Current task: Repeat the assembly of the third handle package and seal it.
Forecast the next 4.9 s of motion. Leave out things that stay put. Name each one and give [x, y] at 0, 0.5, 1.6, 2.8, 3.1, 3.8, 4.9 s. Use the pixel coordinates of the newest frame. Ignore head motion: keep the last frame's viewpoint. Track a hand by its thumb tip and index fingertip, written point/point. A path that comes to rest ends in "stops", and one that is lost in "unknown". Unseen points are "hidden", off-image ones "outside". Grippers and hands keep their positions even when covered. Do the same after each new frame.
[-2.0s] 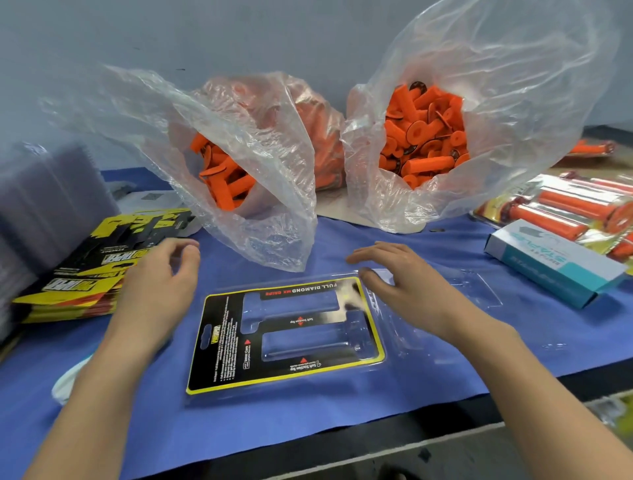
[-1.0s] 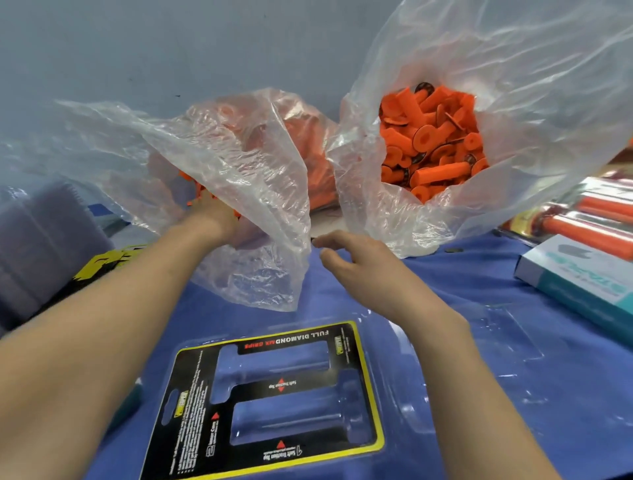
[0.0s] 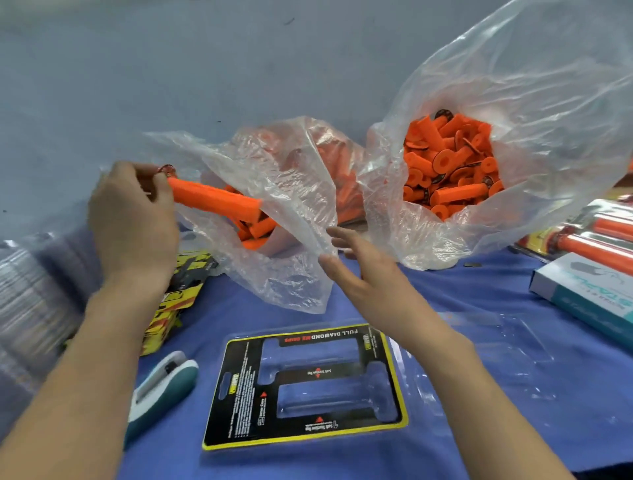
clear clamshell pack with black and yellow card: [307, 382] [307, 382] [307, 382] [309, 378] [312, 376] [307, 377] [315, 371]
orange handlebar grip: [210, 199] [310, 257] [324, 290] [304, 340] [307, 342] [308, 353] [316, 348]
left hand: [156, 168]/[155, 170] [241, 256]/[255, 239] [281, 303]/[291, 278] [262, 339]/[268, 314] [265, 342]/[270, 316] [251, 348]/[272, 336] [443, 197]/[448, 197]
right hand: [321, 256]/[324, 225] [333, 255]/[318, 269] [337, 275]/[319, 284] [368, 333]/[351, 313] [361, 344]/[348, 327] [355, 345]/[344, 329] [431, 247]/[414, 241]

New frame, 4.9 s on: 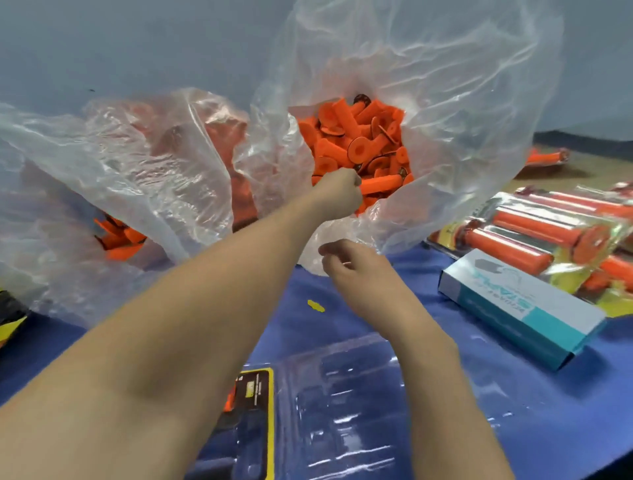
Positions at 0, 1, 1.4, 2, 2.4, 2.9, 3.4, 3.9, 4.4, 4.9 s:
orange handlebar grip: [381, 184] [343, 143] [171, 270] [73, 342] [83, 347] [114, 390] [176, 461] [176, 479] outside outside
left hand: [351, 190]/[358, 190] [322, 152]/[315, 156] [117, 290]/[140, 262] [31, 352]/[61, 301] [21, 375]/[40, 328] [79, 417]/[91, 382] outside/[168, 431] outside/[157, 434] [63, 424]/[92, 388] outside/[179, 429]
right hand: [330, 252]/[314, 245] [361, 212]/[358, 198] [233, 262]/[229, 230] [90, 351]/[118, 319] [165, 333]/[152, 313] [234, 315]/[206, 308] [265, 358]/[229, 357] [244, 382]/[216, 392] [201, 434]/[198, 406] [264, 362]/[255, 333]

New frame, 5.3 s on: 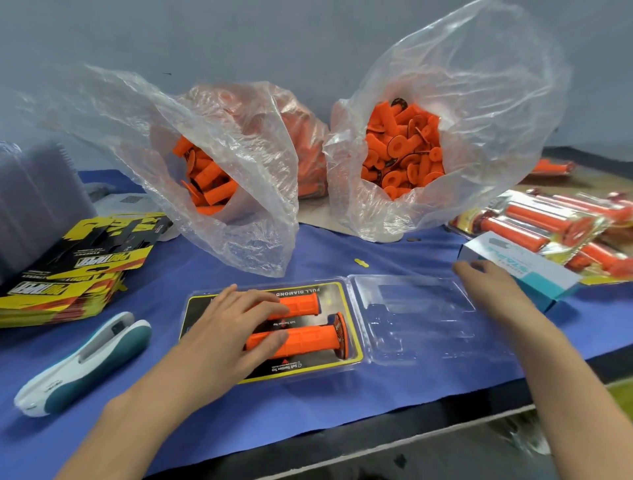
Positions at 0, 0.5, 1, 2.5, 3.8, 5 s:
clear clamshell pack with black and yellow card: [271, 329] [243, 320] [243, 319] [277, 322] [296, 331] [298, 334]
orange handlebar grip: [299, 340] [299, 340] [299, 340] [299, 340] [317, 335] [318, 341]
left hand: [286, 334]/[291, 314] [254, 322]/[265, 302] [257, 318]/[265, 301] [188, 293]/[183, 278] [215, 301]/[222, 314] [219, 296]/[233, 296]
right hand: [455, 263]/[465, 260] [487, 249]/[478, 254] [442, 186]/[422, 168] [253, 325]/[252, 318] [304, 269]/[297, 267] [272, 278]/[275, 292]

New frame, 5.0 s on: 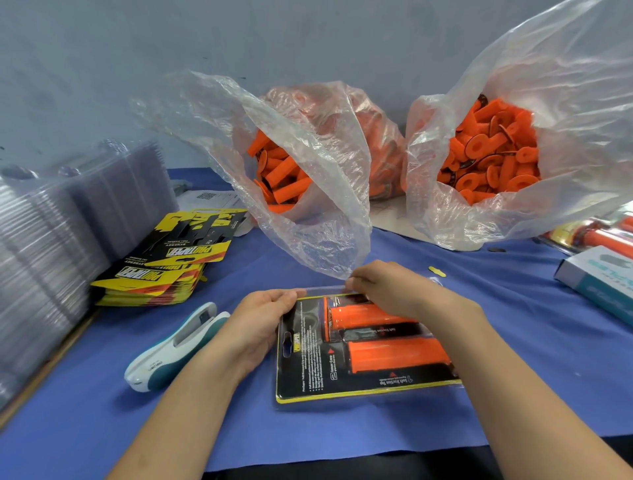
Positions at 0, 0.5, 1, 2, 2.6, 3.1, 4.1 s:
clear clamshell pack with black and yellow card: [364, 340] [375, 326] [376, 322] [373, 326] [371, 327] [370, 321] [369, 321]
orange handlebar grip: [367, 316] [374, 306] [377, 300] [375, 306] stops
orange handlebar grip: [401, 353] [406, 342] [405, 338] [406, 341] [403, 343] [402, 337] [402, 335]
left hand: [294, 295]/[308, 296] [308, 322]/[319, 339] [287, 306]/[295, 295] [318, 330]/[330, 324] [299, 327]/[308, 330] [303, 348]/[304, 340] [329, 370]/[353, 361]
right hand: [348, 281]/[349, 295] [359, 276]/[358, 283] [364, 268]/[363, 277] [353, 275]/[348, 279] [352, 276]/[345, 278] [357, 272]/[347, 272] [357, 271]/[346, 271]

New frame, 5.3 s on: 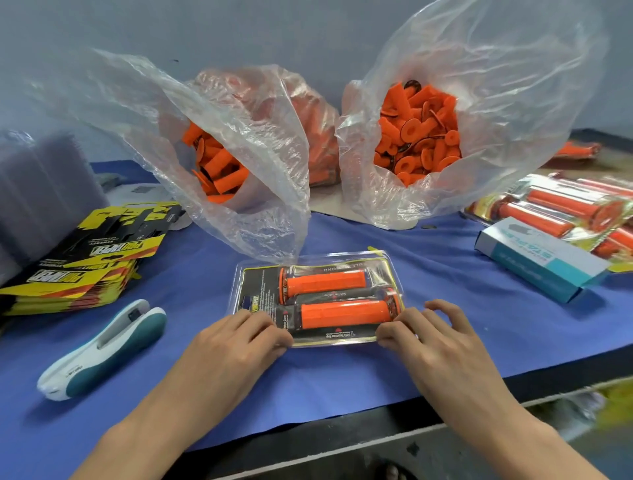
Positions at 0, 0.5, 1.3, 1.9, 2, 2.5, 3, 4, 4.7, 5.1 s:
clear clamshell pack with black and yellow card: [316, 300] [325, 292] [321, 290] [324, 286] [324, 286] [324, 288] [322, 290] [324, 293] [332, 282] [325, 303]
orange handlebar grip: [323, 282] [330, 275] [326, 273] [328, 270] [328, 271] [328, 273] [328, 274] [327, 276] [330, 267] [319, 283]
orange handlebar grip: [349, 313] [354, 302] [351, 303] [363, 297] [364, 297] [360, 301] [357, 303] [359, 305] [359, 291] [358, 295]
teal and white stapler: [102, 350] [102, 350] [109, 342] [226, 366] [228, 359] [249, 347] [250, 349] [253, 362] [140, 350] [137, 339]
left hand: [282, 344]/[281, 347] [264, 329]/[265, 335] [149, 343]/[105, 341] [251, 314]/[274, 348] [254, 308]/[274, 343] [264, 298]/[285, 328] [271, 295]/[285, 332] [277, 303]/[283, 342] [180, 298]/[181, 341] [156, 294]/[147, 317]
right hand: [394, 334]/[390, 339] [371, 328]/[361, 323] [308, 334]/[296, 329] [304, 323]/[292, 318] [305, 323]/[294, 320] [305, 325]/[294, 326] [301, 330]/[291, 328] [281, 326]/[271, 300] [291, 313]/[293, 317] [311, 346]/[309, 352]

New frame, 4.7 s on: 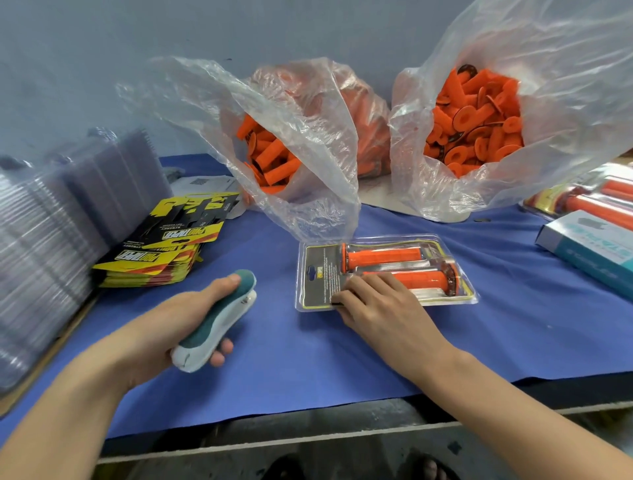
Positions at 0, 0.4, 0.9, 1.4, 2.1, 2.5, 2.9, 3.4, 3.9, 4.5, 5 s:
clear clamshell pack with black and yellow card: [383, 271] [377, 290] [411, 314] [369, 302] [333, 270] stops
orange handlebar grip: [382, 256] [372, 271] [394, 289] [351, 294] [326, 275] [324, 275] [324, 273] [324, 272] [326, 275] stops
orange handlebar grip: [410, 281] [411, 284] [435, 281] [363, 265] [317, 250] stops
teal and white stapler: [215, 321] [206, 313] [204, 312] [204, 312] [204, 312] [209, 308] [214, 304] [265, 342] [283, 327] [293, 324] [291, 321]
left hand: [246, 277]/[242, 317] [220, 275]/[211, 295] [370, 266]/[364, 293] [343, 304]/[350, 310] [309, 283]/[323, 290] [247, 244]/[243, 281] [232, 288]/[220, 282] [293, 294]/[284, 345] [314, 289]/[301, 318] [312, 272]/[328, 307] [311, 267]/[328, 303]
right hand: [343, 298]/[344, 303] [363, 331]/[361, 336] [502, 323]/[471, 325] [415, 267]/[402, 253] [388, 300]/[385, 304] [395, 305]/[382, 304] [388, 311]/[377, 304] [383, 302]/[378, 304] [384, 306]/[383, 306] [403, 308]/[384, 301] [417, 302]/[369, 294]

